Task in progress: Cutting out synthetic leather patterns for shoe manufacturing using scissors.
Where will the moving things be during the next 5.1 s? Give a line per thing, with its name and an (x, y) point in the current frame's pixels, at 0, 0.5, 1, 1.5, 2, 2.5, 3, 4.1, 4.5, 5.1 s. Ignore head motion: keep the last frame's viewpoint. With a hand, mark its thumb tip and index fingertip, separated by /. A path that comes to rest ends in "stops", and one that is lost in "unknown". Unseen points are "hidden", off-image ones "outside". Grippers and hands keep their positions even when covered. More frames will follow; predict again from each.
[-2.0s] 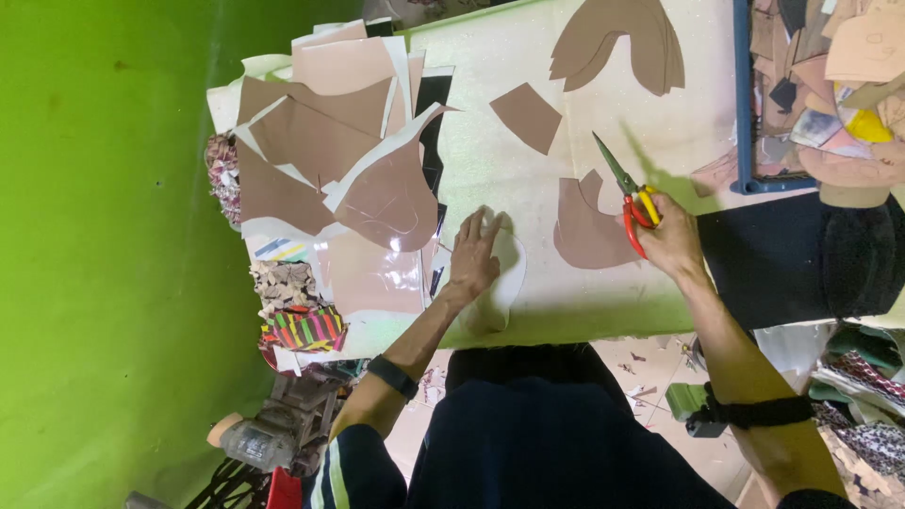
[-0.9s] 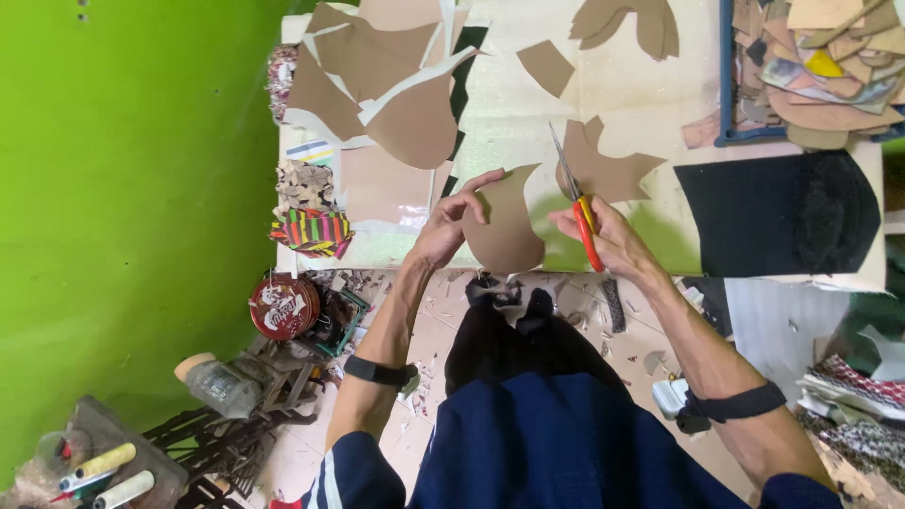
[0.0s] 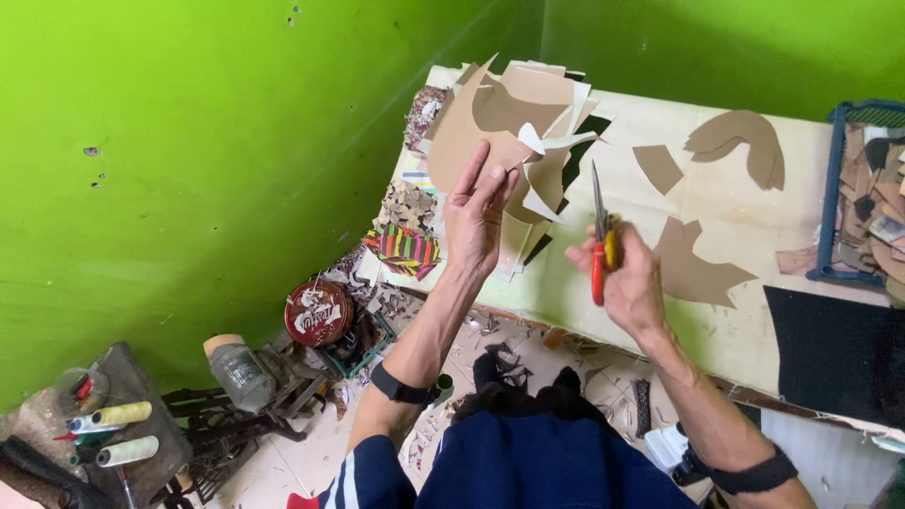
scissors with red and yellow handles: (601, 238) (551, 249) (554, 227) (548, 234) (548, 229) (557, 237) (550, 245) (560, 248) (556, 238) (558, 241)
curved tan synthetic leather piece: (470, 141) (475, 163) (471, 163) (466, 159) (463, 168) (468, 158) (466, 136) (472, 117) (485, 115) (488, 117)
left hand: (497, 174)/(485, 143) (518, 192)/(510, 161) (513, 198)/(504, 164) (505, 189)/(494, 157) (508, 195)/(495, 163) (498, 182)/(485, 150) (516, 192)/(495, 141) (512, 183)/(487, 125) (528, 194)/(502, 126) (523, 196)/(499, 122)
right hand: (573, 256)/(592, 232) (529, 258)/(535, 253) (545, 235)/(538, 236) (534, 245)/(532, 240) (547, 234)/(534, 255) (545, 245)/(541, 253) (534, 256)/(541, 266) (540, 261)/(556, 275) (535, 251)/(548, 262) (542, 257)/(558, 271)

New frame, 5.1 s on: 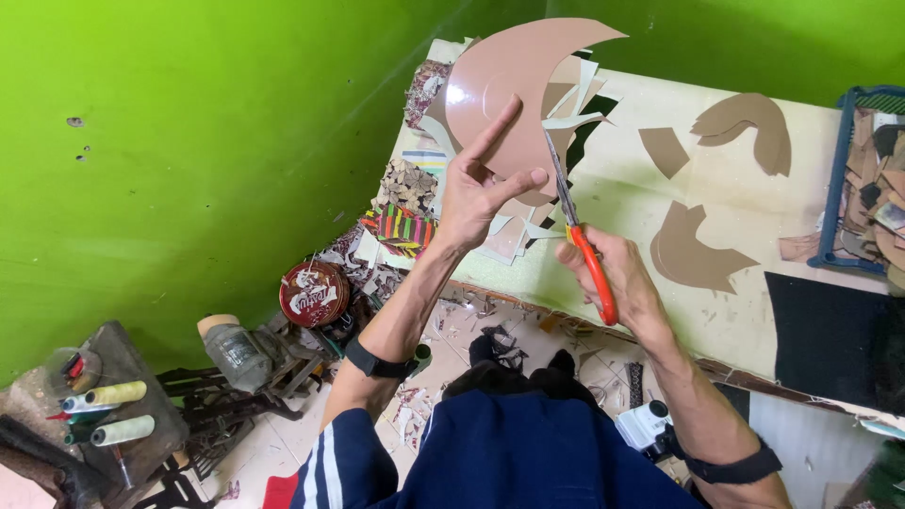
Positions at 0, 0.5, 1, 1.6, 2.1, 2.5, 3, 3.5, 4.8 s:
scissors with red and yellow handles: (574, 229) (587, 240) (586, 237) (599, 242) (587, 254) (587, 250) (591, 258) (585, 259) (603, 266)
curved tan synthetic leather piece: (506, 96) (523, 96) (545, 106) (559, 112) (564, 138) (574, 153) (572, 160) (573, 180) (573, 146)
left hand: (541, 182)/(517, 102) (537, 190)/(525, 105) (547, 192)/(536, 105) (546, 199)/(543, 105) (527, 195)/(534, 110) (538, 209)/(548, 126) (524, 193)/(542, 139) (531, 220)/(557, 154) (538, 191)/(532, 136)
right hand: (558, 246)/(571, 261) (573, 263)/(588, 279) (564, 255)/(585, 270) (580, 267)/(605, 284) (573, 276)/(599, 297) (575, 270)/(602, 295) (583, 280)/(611, 302) (579, 274)/(591, 297) (585, 267)/(591, 291)

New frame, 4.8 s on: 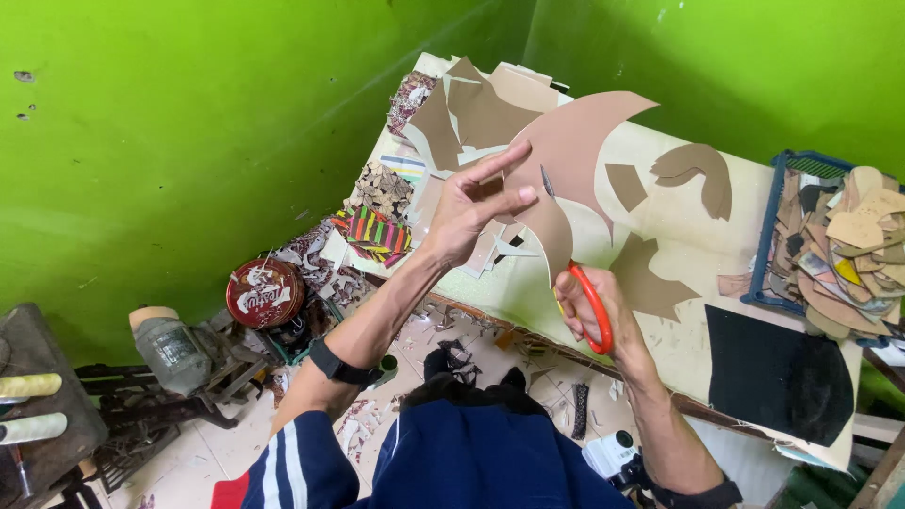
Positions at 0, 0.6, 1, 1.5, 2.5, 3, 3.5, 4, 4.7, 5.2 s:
scissors with red and yellow handles: (577, 277) (569, 276) (570, 271) (568, 275) (577, 267) (570, 272) (572, 278) (572, 271) (543, 314) (544, 278)
curved tan synthetic leather piece: (563, 163) (560, 178) (559, 175) (551, 191) (547, 180) (543, 186) (553, 203) (546, 200) (489, 166) (509, 209)
left hand: (527, 199)/(526, 149) (522, 227)/(544, 160) (525, 223)/(539, 154) (530, 232)/(557, 164) (542, 213)/(536, 151) (539, 202)/(528, 149) (553, 217)/(538, 157) (548, 210)/(533, 150) (490, 165)/(483, 116) (513, 210)/(510, 162)
right hand: (562, 275)/(562, 301) (557, 289)/(563, 310) (559, 286)/(566, 308) (573, 289)/(558, 306) (568, 287)/(567, 300) (553, 289)/(569, 313) (549, 274)/(559, 270) (546, 275)/(562, 289) (536, 332)/(552, 343) (543, 298)/(536, 317)

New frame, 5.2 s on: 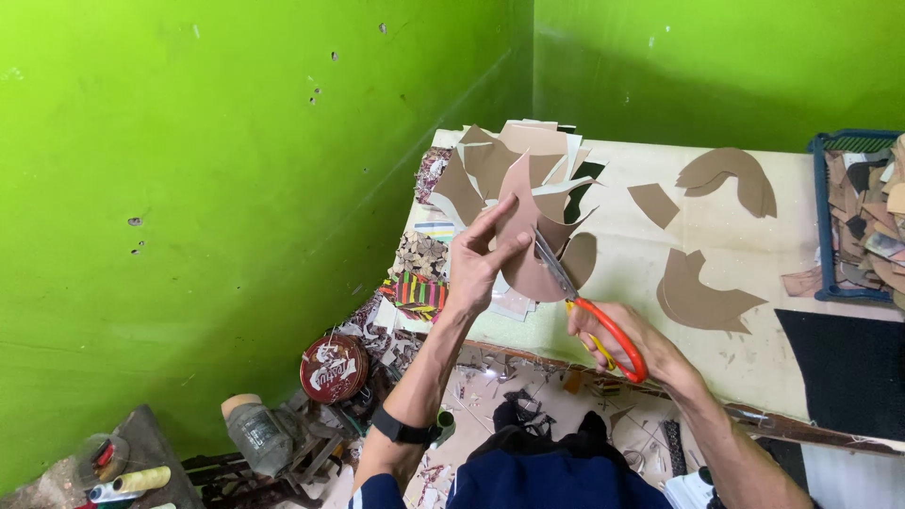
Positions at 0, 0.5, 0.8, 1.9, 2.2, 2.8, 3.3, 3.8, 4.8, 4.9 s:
scissors with red and yellow handles: (575, 298) (580, 279) (582, 278) (584, 274) (585, 282) (586, 277) (590, 275) (597, 277) (630, 265) (632, 253)
curved tan synthetic leather piece: (523, 240) (545, 234) (548, 236) (540, 240) (542, 239) (552, 247) (553, 248) (553, 248) (543, 277) (540, 317)
left hand: (527, 241)/(515, 198) (557, 256)/(544, 217) (557, 254)/(546, 218) (538, 251)/(531, 206) (539, 255)/(531, 206) (549, 269)/(549, 216) (547, 269)/(551, 215) (546, 272)/(549, 215) (545, 287)/(551, 217) (559, 304)/(572, 242)
right hand: (578, 318)/(577, 338) (567, 285)/(570, 305) (562, 287)/(570, 294) (569, 294)/(586, 312) (577, 301)/(578, 314) (572, 288)/(579, 304) (576, 289)/(579, 298) (581, 292)/(583, 298) (604, 279)/(610, 277) (592, 284)/(613, 274)

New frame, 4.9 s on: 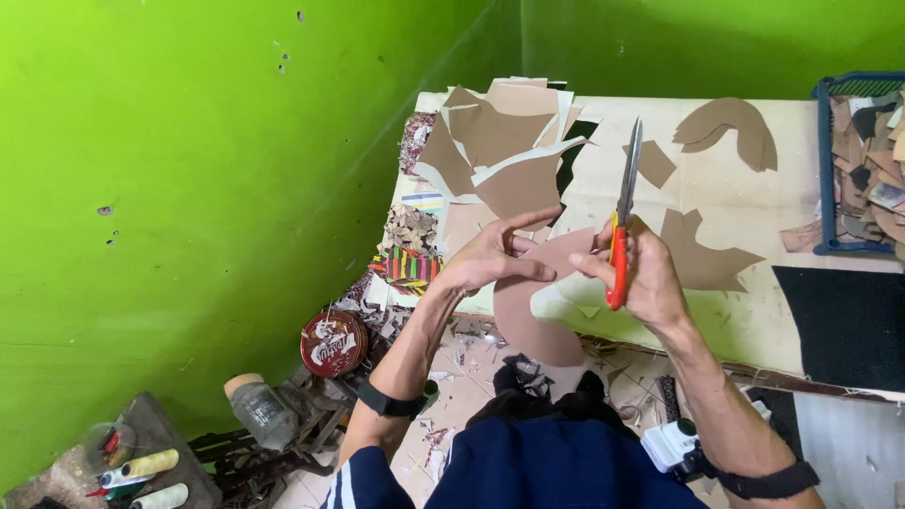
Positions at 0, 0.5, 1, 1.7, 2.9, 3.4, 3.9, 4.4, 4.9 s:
scissors with red and yellow handles: (621, 223) (681, 208) (574, 272) (570, 268) (583, 265) (595, 266) (604, 270) stops
curved tan synthetic leather piece: (526, 294) (547, 197) (524, 161) (517, 163) (523, 166) (526, 172) (535, 181) (544, 168) (545, 179)
left hand: (545, 280)/(558, 214) (521, 205)/(538, 211) (500, 181)/(523, 164) (501, 188)/(523, 169) (504, 189)/(525, 175) (510, 187)/(534, 176) (516, 191)/(541, 184) (514, 188)/(546, 180) (521, 190)/(550, 187)
right hand: (579, 258)/(601, 246) (622, 225)/(644, 219) (555, 296)/(563, 300) (553, 290)/(562, 295) (564, 289)/(598, 302) (578, 294)/(606, 299) (587, 304)/(625, 302) (588, 300)/(617, 306) (593, 306)/(627, 305)

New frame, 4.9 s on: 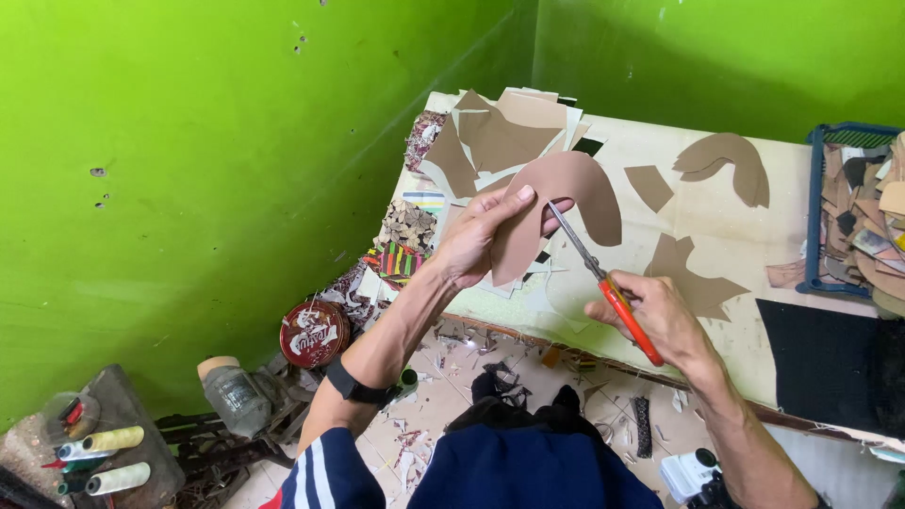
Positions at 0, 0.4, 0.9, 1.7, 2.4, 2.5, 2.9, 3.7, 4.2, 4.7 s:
scissors with red and yellow handles: (602, 280) (615, 284) (625, 290) (671, 294) (723, 311) (726, 318) (796, 266) (736, 192) (751, 184) (664, 269)
curved tan synthetic leather piece: (552, 181) (555, 194) (571, 202) (611, 211) (657, 233) (659, 236) (691, 255) (674, 210) (700, 160) (700, 160)
left hand: (527, 188)/(555, 190) (532, 197)/(560, 198) (546, 197)/(572, 208) (607, 206)/(621, 222) (661, 223)/(671, 243) (665, 225)/(675, 235) (702, 235)/(712, 248) (653, 197)/(653, 195) (628, 163)/(627, 151) (609, 243)/(613, 244)
right hand: (584, 311)/(617, 314) (599, 316)/(632, 321) (612, 325)/(641, 324) (661, 335)/(692, 326) (716, 351)/(733, 339) (719, 356)/(738, 342) (741, 287)/(764, 275) (715, 210)/(725, 206) (738, 201)/(756, 198) (662, 283)/(677, 265)

